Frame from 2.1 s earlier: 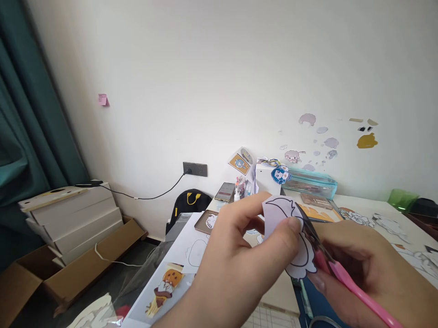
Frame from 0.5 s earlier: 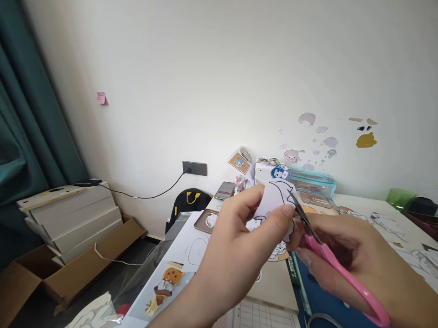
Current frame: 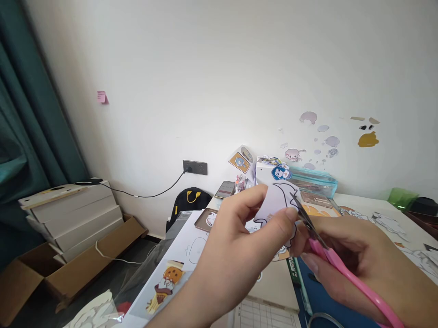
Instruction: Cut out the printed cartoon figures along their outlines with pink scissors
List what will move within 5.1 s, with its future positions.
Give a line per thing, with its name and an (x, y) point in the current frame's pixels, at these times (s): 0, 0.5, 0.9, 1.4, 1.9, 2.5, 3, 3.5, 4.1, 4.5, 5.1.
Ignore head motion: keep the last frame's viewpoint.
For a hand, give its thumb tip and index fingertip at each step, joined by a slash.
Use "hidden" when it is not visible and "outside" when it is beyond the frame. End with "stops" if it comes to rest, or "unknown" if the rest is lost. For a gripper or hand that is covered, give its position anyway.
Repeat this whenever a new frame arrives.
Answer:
small pink scissors: (330, 254) (332, 257) (334, 260) (338, 262) (342, 264) (343, 264) (342, 260) (341, 259) stops
left hand: (296, 209)/(306, 231) (294, 213)/(305, 231) (293, 222)/(298, 238) (297, 228)/(313, 241) (299, 232)/(314, 246) (297, 230)/(306, 251) (299, 225)/(298, 248) (298, 217)/(300, 237) (297, 222)/(293, 244) (297, 220)/(297, 246) (297, 218)/(301, 244)
right hand: (300, 259)/(310, 272) (303, 260)/(301, 274) (312, 265)/(307, 278) (314, 264)/(310, 285) (318, 267)/(314, 289) (318, 266)/(311, 289) (320, 268)/(312, 287) (318, 278)/(312, 281) (314, 272)/(308, 283) (311, 266)/(308, 282) (306, 267)/(308, 280)

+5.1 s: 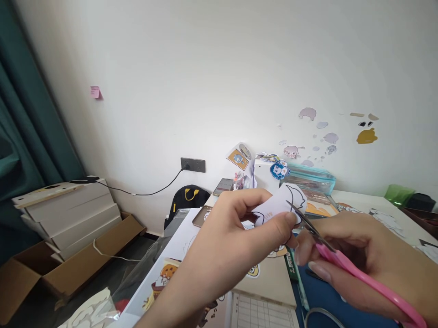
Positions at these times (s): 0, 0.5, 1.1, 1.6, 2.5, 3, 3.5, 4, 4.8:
small pink scissors: (337, 256) (367, 221) (306, 208) (291, 206) (344, 182) (358, 267) (352, 278) (341, 265) (329, 251)
white paper cartoon figure with black outline: (281, 206) (281, 193) (294, 202) (283, 194) (270, 181) (270, 189) (268, 190) (276, 196) (286, 206)
left hand: (295, 216)/(299, 243) (295, 201)/(299, 217) (296, 199)/(309, 208) (285, 193)/(298, 202) (280, 187)/(280, 199) (270, 184)/(279, 217) (268, 187)/(273, 220) (277, 192)/(276, 226) (295, 202)/(294, 247)
right hand: (303, 265)/(305, 279) (338, 233)/(328, 216) (303, 220)/(295, 201) (276, 218)/(281, 213) (345, 177)/(317, 169) outside/(323, 271) (352, 312)/(322, 286) (306, 298)/(302, 269) (320, 293)/(318, 274)

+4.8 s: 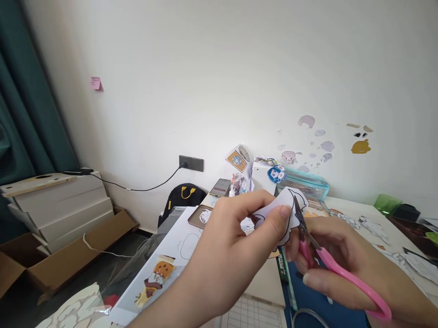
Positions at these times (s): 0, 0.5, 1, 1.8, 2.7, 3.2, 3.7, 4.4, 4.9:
small pink scissors: (320, 253) (317, 251) (315, 250) (331, 259) (332, 259) hidden hidden (371, 285) (371, 289)
white paper cartoon figure with black outline: (283, 210) (283, 209) (282, 210) (294, 240) (295, 243) (301, 241) (308, 243) (317, 252) (318, 252)
left hand: (292, 206)/(289, 247) (289, 207)/(292, 248) (290, 207)/(293, 249) (295, 224)/(296, 259) (295, 225)/(293, 262) (298, 222)/(298, 258) (294, 217)/(294, 238) (317, 213)/(307, 230) (297, 219)/(297, 244)
right hand: (310, 292)/(309, 274) (297, 276)/(308, 267) (292, 273)/(306, 270) (311, 285)/(337, 275) (293, 267)/(310, 270) unknown

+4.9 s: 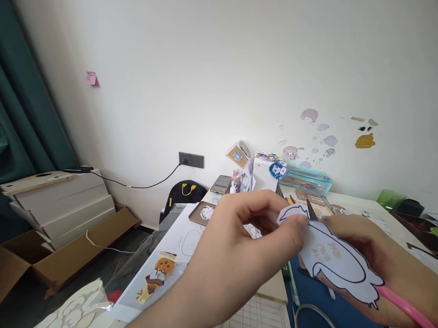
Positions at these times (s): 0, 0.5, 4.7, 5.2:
white paper cartoon figure with black outline: (328, 254) (327, 254) (338, 245) (330, 237)
left hand: (304, 218)/(305, 245) (301, 217)/(304, 243) (306, 219)/(305, 252) (308, 213)/(297, 240)
right hand: (316, 282)/(313, 275) (300, 277)/(303, 271) unknown

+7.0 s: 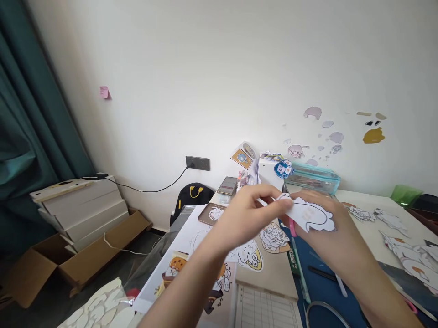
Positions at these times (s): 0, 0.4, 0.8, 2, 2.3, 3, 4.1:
small pink scissors: (291, 224) (291, 211) (269, 192) (297, 258) (301, 254) (309, 307) (307, 316)
white paper cartoon figure with black outline: (307, 213) (301, 195) (270, 174) (284, 263) (281, 261) (278, 267) (281, 274)
left hand: (289, 200)/(288, 216) (290, 189)/(295, 199) (261, 175)/(265, 186) (282, 254)/(280, 262) (277, 249)/(275, 258) (276, 250)/(270, 259) (277, 256)/(270, 265)
right hand: (294, 216)/(290, 218) (295, 211)/(293, 215) (276, 204)/(272, 204) (283, 256)/(287, 260) (288, 260)/(293, 261) (287, 315)/(286, 303) (271, 310)/(270, 295)

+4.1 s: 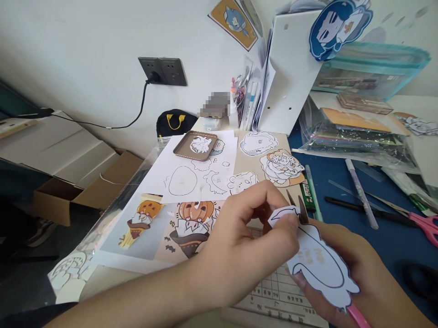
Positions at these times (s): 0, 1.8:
small pink scissors: (353, 311) (334, 263)
white paper cartoon figure with black outline: (313, 258) (301, 247)
left hand: (301, 215)/(286, 234) (298, 210)/(280, 225)
right hand: (274, 281)/(275, 262) (300, 267)/(301, 265)

